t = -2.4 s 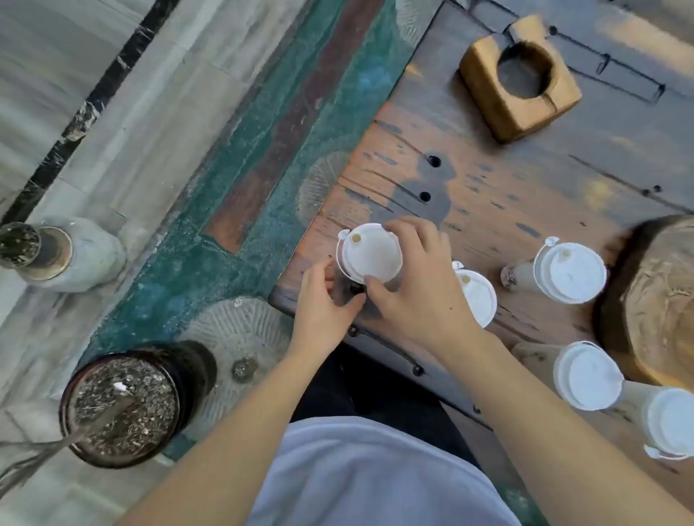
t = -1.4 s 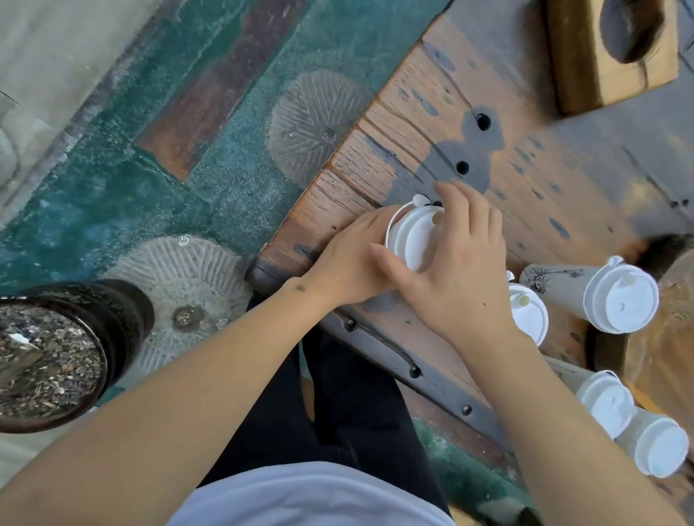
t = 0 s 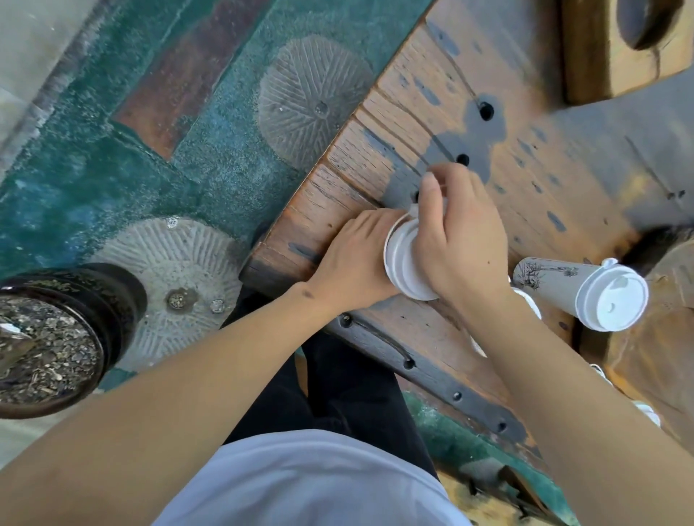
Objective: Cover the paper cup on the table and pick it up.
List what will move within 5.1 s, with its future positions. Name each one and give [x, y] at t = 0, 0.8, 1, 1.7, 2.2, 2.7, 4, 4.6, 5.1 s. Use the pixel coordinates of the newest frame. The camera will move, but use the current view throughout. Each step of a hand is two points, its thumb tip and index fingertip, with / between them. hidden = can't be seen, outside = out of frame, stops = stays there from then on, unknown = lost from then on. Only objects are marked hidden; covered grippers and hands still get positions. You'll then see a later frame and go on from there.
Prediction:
white lidded paper cup: [408, 258] [395, 260] [395, 237] [422, 235] [602, 254] hidden hidden hidden hidden
right hand: [430, 178]/[420, 187] [378, 246]/[381, 213] [378, 248]/[383, 233] [395, 253]/[430, 192] outside unknown

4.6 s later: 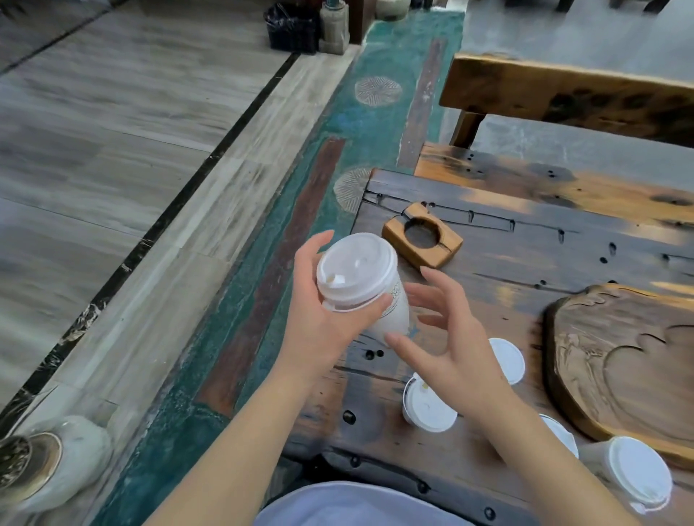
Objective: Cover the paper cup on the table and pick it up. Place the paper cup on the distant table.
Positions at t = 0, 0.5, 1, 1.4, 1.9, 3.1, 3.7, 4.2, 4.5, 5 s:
white lidded paper cup: [364, 284] [420, 271] [421, 280] [389, 275] [208, 297] outside hidden hidden hidden hidden
left hand: [392, 303]/[335, 239] [406, 314]/[391, 269] [372, 283]/[390, 274] [401, 313]/[380, 271] [245, 309]/[219, 288] outside unknown
right hand: [383, 338]/[418, 270] [403, 287]/[388, 280] [427, 274]/[392, 288] [375, 327]/[392, 267] [233, 342]/[225, 280] outside unknown

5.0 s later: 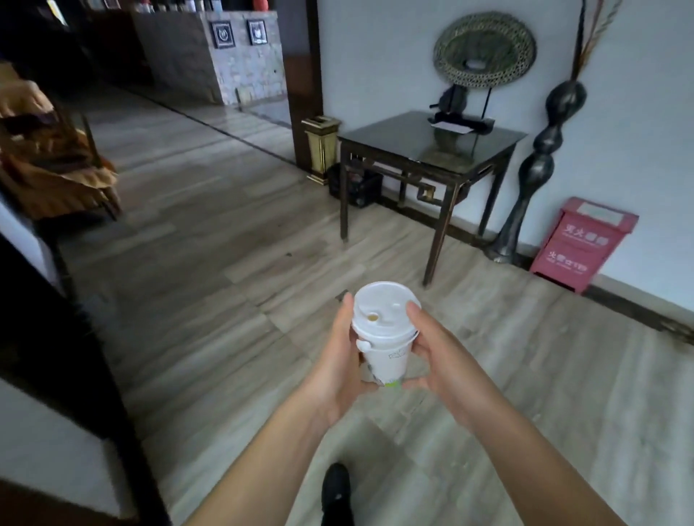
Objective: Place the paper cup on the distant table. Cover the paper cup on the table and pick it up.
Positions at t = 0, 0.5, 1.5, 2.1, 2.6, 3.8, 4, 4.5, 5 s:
white lidded paper cup: [386, 331] [397, 159] [397, 115] [380, 115] [376, 116] hidden hidden hidden hidden
left hand: [350, 297]/[398, 308] [384, 144]/[395, 153] [391, 110]/[395, 111] [374, 111]/[377, 114] [374, 112]/[374, 117] [426, 124]/[424, 125] [426, 144]/[424, 146] [584, 293]/[588, 293] unknown
right hand: [405, 303]/[381, 303] [414, 148]/[406, 149] [403, 114]/[401, 114] [384, 113]/[383, 114] [382, 112]/[380, 117] [407, 129]/[400, 120] [398, 154]/[391, 145] [515, 293]/[503, 281] unknown

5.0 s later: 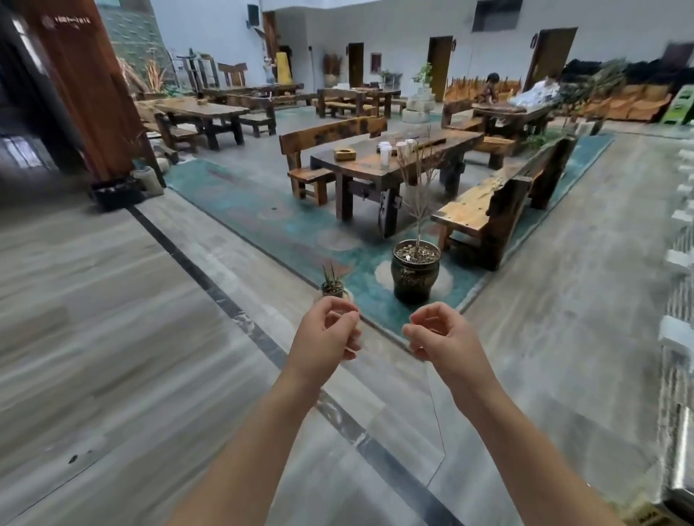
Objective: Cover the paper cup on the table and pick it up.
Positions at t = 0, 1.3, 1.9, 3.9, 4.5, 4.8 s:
left hand: [352, 314]/[356, 314] [380, 142]/[382, 140] [366, 136]/[367, 136] [390, 159]/[385, 164] stops
right hand: [403, 328]/[410, 325] [393, 143]/[393, 139] [373, 133]/[373, 130] [383, 152]/[382, 153] stops

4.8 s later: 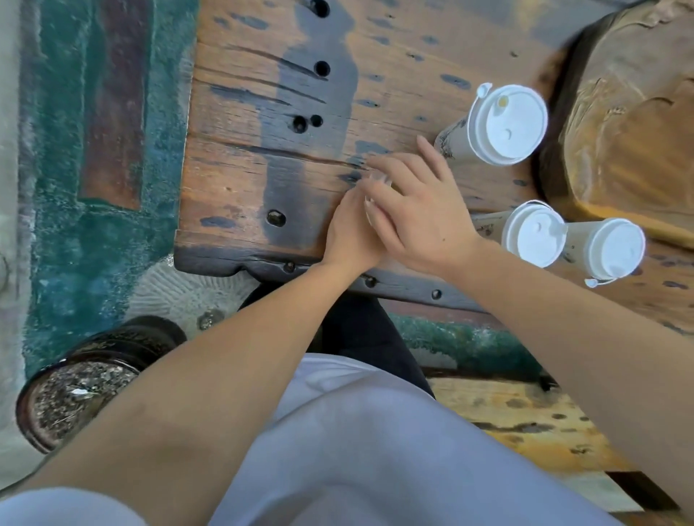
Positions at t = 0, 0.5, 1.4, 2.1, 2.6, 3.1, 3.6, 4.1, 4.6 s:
white lidded paper cup: [374, 201] [380, 193] [403, 205] [409, 219] [417, 189] [425, 169] [451, 176] [377, 166] [376, 184]
left hand: [384, 222]/[379, 190] [389, 212]/[388, 188] [430, 219]/[432, 205] [439, 202]/[443, 231] [427, 145]/[452, 178] [373, 126]/[355, 159] [410, 200]/[417, 120] [377, 204]/[379, 106] [379, 225]/[358, 146]
right hand: [376, 193]/[373, 183] [374, 198]/[375, 181] [415, 141]/[406, 148] [400, 141]/[407, 158] [416, 121]/[400, 154] [430, 132]/[403, 159] [407, 174]/[367, 181] [413, 174]/[414, 154] [379, 185]/[389, 162]

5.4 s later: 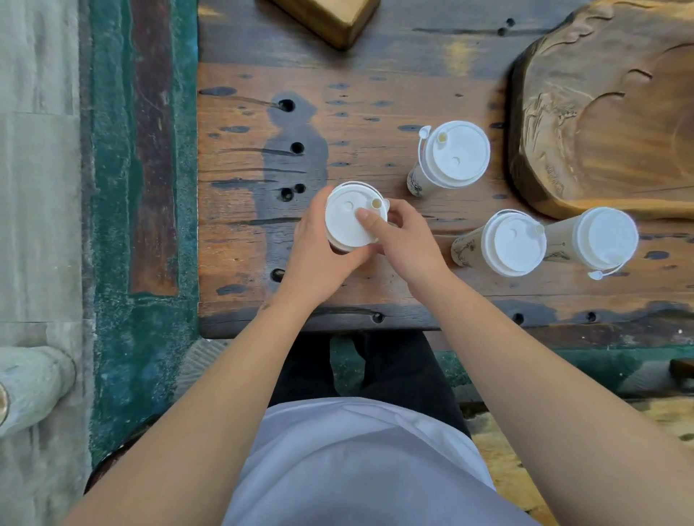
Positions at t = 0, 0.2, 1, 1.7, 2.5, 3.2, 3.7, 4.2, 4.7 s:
white lidded paper cup: [502, 244] [502, 244] [499, 234] [506, 246] [533, 220] [511, 233] [547, 223] [519, 260] [486, 249]
left hand: [379, 244]/[335, 188] [378, 265]/[305, 222] [494, 251]/[479, 228] [505, 261]/[478, 229] [500, 262]/[475, 214] [497, 245]/[452, 191] [516, 269]/[477, 193] [479, 299]/[487, 224] [476, 257]/[411, 194]
right hand: [357, 208]/[367, 207] [399, 236]/[410, 214] [476, 224]/[484, 224] [485, 216]/[487, 223] [495, 212]/[491, 172] [510, 214]/[471, 232] [461, 233]/[448, 240] [532, 206]/[486, 217] [456, 241]/[418, 267]

